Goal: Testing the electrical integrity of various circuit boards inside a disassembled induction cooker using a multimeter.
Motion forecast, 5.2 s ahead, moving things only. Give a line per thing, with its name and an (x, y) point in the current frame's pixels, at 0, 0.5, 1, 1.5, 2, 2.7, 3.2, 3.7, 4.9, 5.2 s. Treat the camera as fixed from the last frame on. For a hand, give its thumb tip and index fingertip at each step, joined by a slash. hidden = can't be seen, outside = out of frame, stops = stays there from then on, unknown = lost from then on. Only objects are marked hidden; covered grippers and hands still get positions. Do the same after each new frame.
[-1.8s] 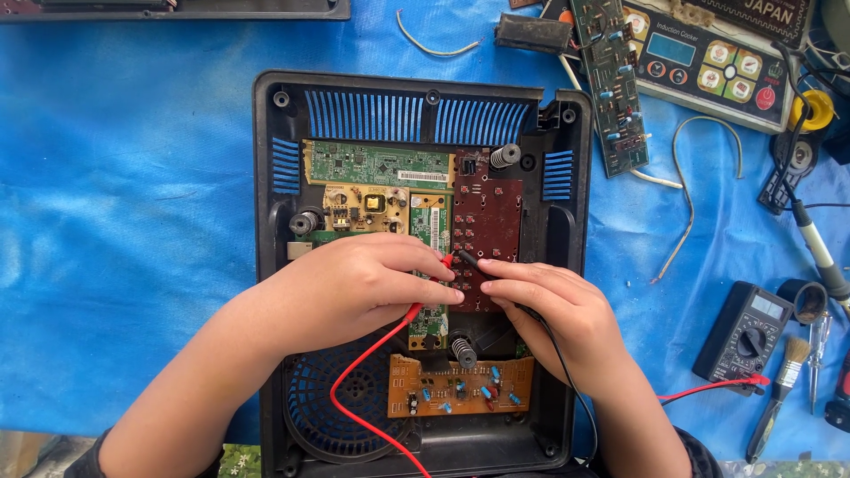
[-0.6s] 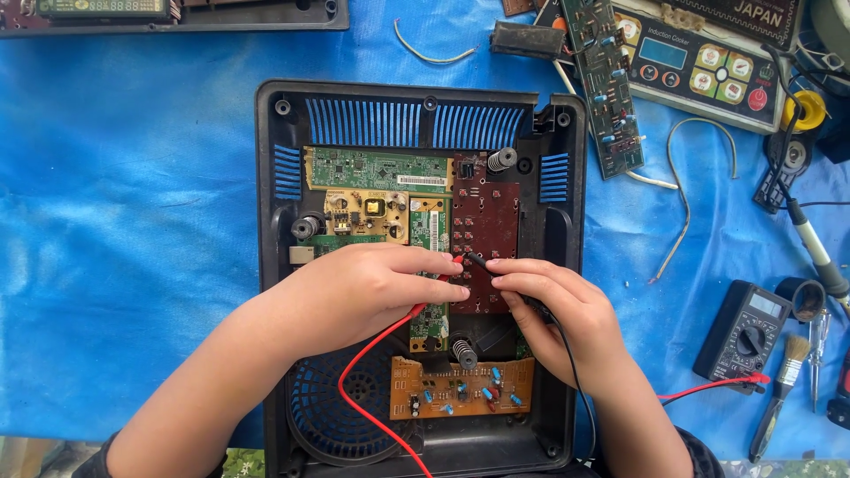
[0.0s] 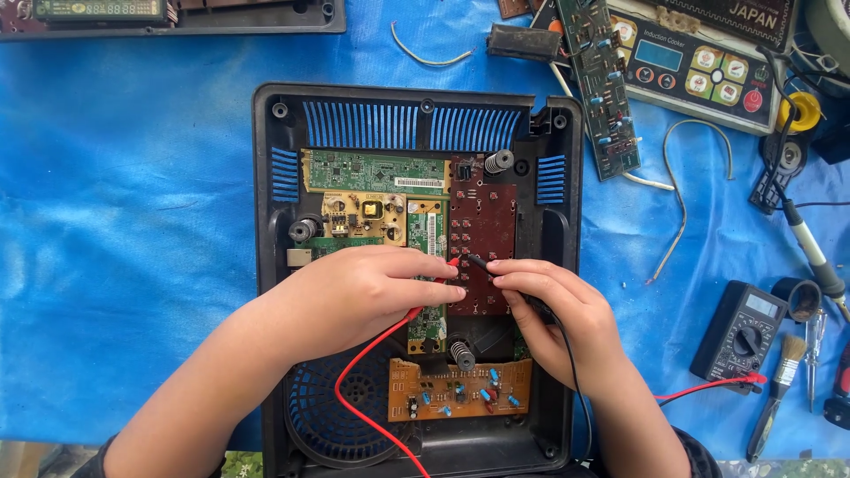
red multimeter probe: (449, 267) (440, 264) (441, 261) (441, 260) (443, 252) (422, 265) (420, 265) (445, 284) (476, 299) (474, 296)
black multimeter probe: (482, 264) (486, 262) (484, 263) (485, 260) (485, 258) (491, 256) (505, 251) (543, 257) (526, 283) (523, 283)
left hand: (416, 298)/(459, 293) (417, 289)/(442, 290) (411, 288)/(445, 287) (411, 283)/(448, 284) (409, 281)/(450, 279) (424, 276)/(447, 262) (418, 275)/(439, 262) (444, 289)/(475, 281) (476, 304)/(487, 301) (475, 304)/(487, 300)
right hand: (508, 292)/(495, 286) (512, 290)/(500, 282) (510, 289)/(496, 283) (508, 289)/(497, 281) (509, 289)/(496, 279) (510, 271)/(502, 255) (526, 263)/(521, 259) (559, 252)/(548, 252) (531, 277)/(525, 279) (526, 282)/(522, 284)

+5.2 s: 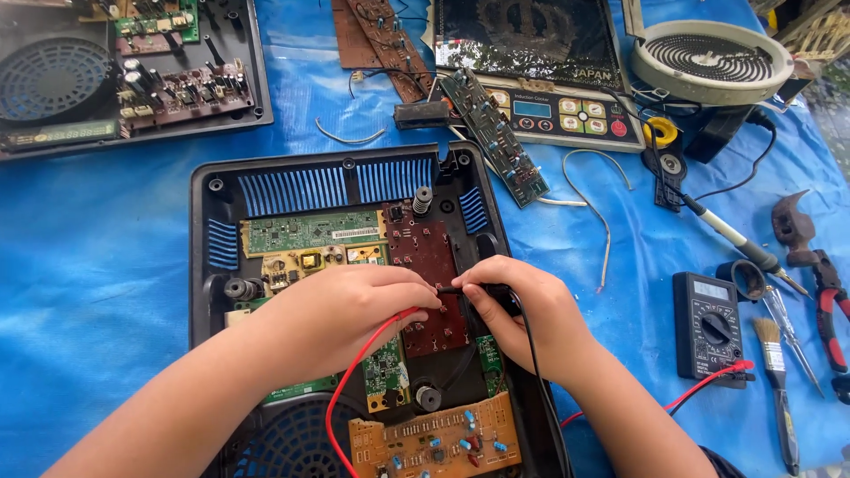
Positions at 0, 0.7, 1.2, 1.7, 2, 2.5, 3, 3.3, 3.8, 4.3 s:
red multimeter probe: (414, 309) (413, 306) (411, 298) (410, 300) (409, 298) (397, 258) (403, 271) (405, 273) (403, 265) (402, 263)
black multimeter probe: (461, 288) (461, 288) (463, 283) (460, 280) (461, 280) (451, 284) (433, 298) (432, 296) (436, 290) (435, 287)
left hand: (416, 315)/(430, 312) (414, 312)/(429, 309) (408, 304)/(425, 303) (406, 304)/(425, 304) (405, 304)/(426, 305) (393, 276)/(412, 266) (407, 285)/(408, 281) (405, 285)/(410, 284) (397, 275)/(402, 279) (398, 274)/(404, 274)
right hand: (464, 286)/(461, 290) (467, 282)/(464, 282) (470, 276)/(464, 276) (469, 274)/(462, 272) (472, 273)/(465, 273) (473, 301)/(470, 292) (450, 314)/(438, 301) (451, 315)/(434, 303) (453, 302)/(438, 288) (452, 304)/(437, 289)

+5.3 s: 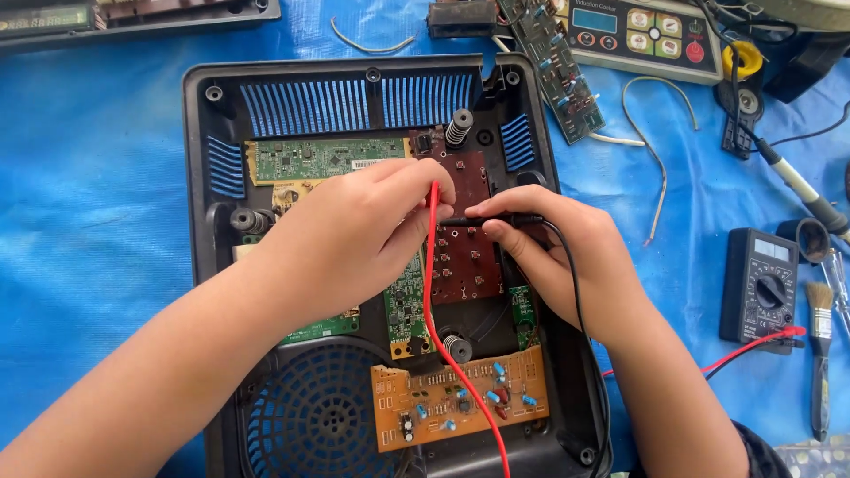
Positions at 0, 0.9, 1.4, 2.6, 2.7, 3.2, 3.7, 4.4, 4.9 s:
red multimeter probe: (433, 194) (434, 189) (437, 188) (423, 175) (424, 176) (427, 180) (429, 181) (433, 188) (435, 186)
black multimeter probe: (475, 220) (481, 222) (480, 226) (479, 224) (478, 224) (477, 223) (478, 221) (450, 230) (457, 231)
right hand: (486, 228)/(475, 217) (494, 226)/(484, 216) (494, 229)/(485, 223) (497, 230)/(485, 219) (497, 230)/(485, 219) (495, 230)/(486, 220) (498, 225)/(487, 212) (479, 256)/(453, 244) (486, 252)/(453, 247)

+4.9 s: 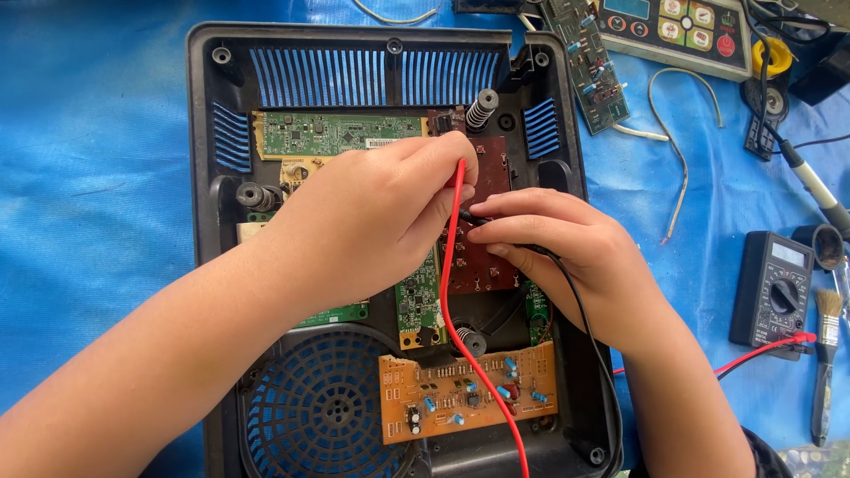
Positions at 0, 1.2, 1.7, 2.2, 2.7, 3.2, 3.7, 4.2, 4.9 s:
red multimeter probe: (460, 170) (457, 167) (455, 166) (447, 153) (451, 160) (450, 159) (449, 156) (457, 168) (463, 178)
black multimeter probe: (478, 219) (494, 208) (492, 212) (492, 203) (494, 197) (496, 196) (496, 203) stops
left hand: (447, 181)/(447, 190) (444, 180)/(445, 188) (437, 183)/(448, 189) (427, 174)/(447, 178) (444, 180)/(454, 184) (436, 179)/(452, 181) (431, 185)/(445, 188) (444, 187)/(450, 194) (445, 190)/(449, 194)
right hand: (508, 243)/(474, 236) (515, 225)/(502, 220) (512, 228)/(500, 223) (513, 220)/(501, 215) (509, 205)/(498, 196) (512, 199)/(503, 195) (514, 206)/(504, 201) (512, 213)/(503, 206) (512, 216)/(501, 208)

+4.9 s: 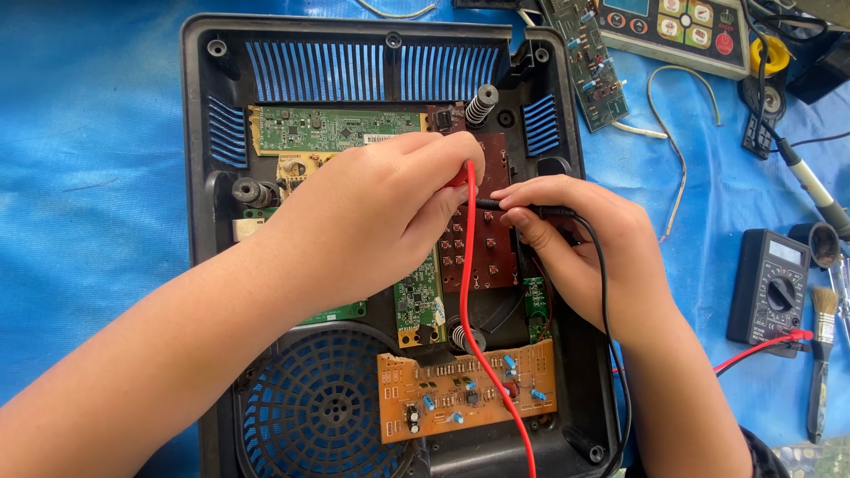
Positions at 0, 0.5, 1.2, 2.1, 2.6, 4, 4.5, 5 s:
red multimeter probe: (465, 173) (456, 161) (461, 171) (464, 173) (462, 169) (449, 151) stops
black multimeter probe: (497, 204) (498, 195) (491, 197) (492, 197) (496, 194) (493, 184) stops
left hand: (446, 185)/(450, 190) (436, 177)/(451, 180) (447, 185)/(465, 184) (442, 183)/(458, 189) (443, 180)/(451, 185) (432, 167)/(449, 173) (428, 169)/(459, 170) (423, 169)/(456, 168)
right hand: (513, 213)/(502, 204) (518, 206)/(511, 198) (507, 217)/(496, 201) (508, 217)/(495, 203) (511, 210)/(502, 196) (513, 195)/(501, 187) (513, 182)/(499, 176) (512, 179)/(499, 179)

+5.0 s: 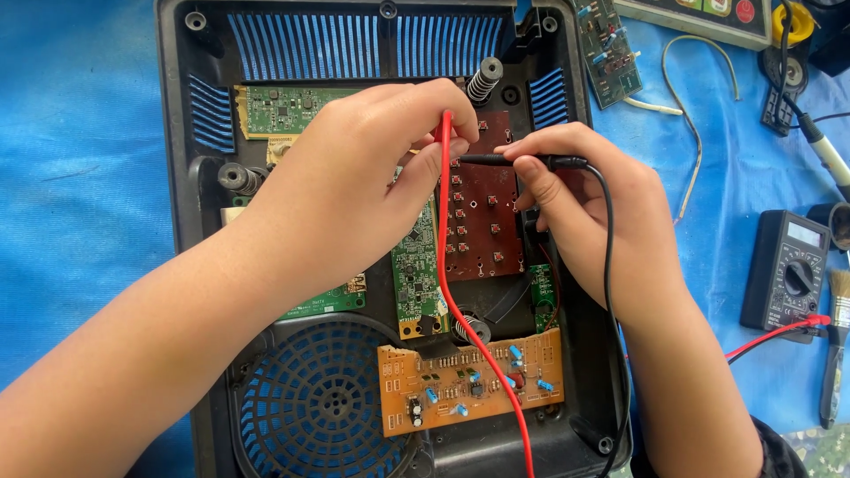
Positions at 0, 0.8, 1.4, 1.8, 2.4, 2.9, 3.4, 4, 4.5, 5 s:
red multimeter probe: (444, 126) (449, 131) (450, 128) (449, 126) (423, 115) (432, 125) (435, 131) (435, 132) (436, 136) (433, 128)
black multimeter probe: (499, 161) (500, 167) (491, 172) (529, 154) (494, 109) (490, 114) (492, 111) (491, 112) (492, 114) (501, 106)
left hand: (422, 151)/(457, 149) (428, 154)/(460, 156) (427, 155)/(460, 156) (467, 143)/(468, 147) (445, 129)/(458, 123) (449, 137)/(465, 132) (449, 136)/(465, 135) (451, 138)/(467, 138) (452, 142)/(471, 139) (448, 130)/(467, 133)
right hand: (518, 161)/(504, 161) (516, 169)/(507, 168) (507, 182)/(495, 172) (564, 157)/(547, 158) (505, 93)/(505, 101) (494, 104)/(497, 112) (495, 99)/(499, 109) (495, 98)/(500, 109) (494, 100)/(499, 110) (508, 85)/(510, 99)

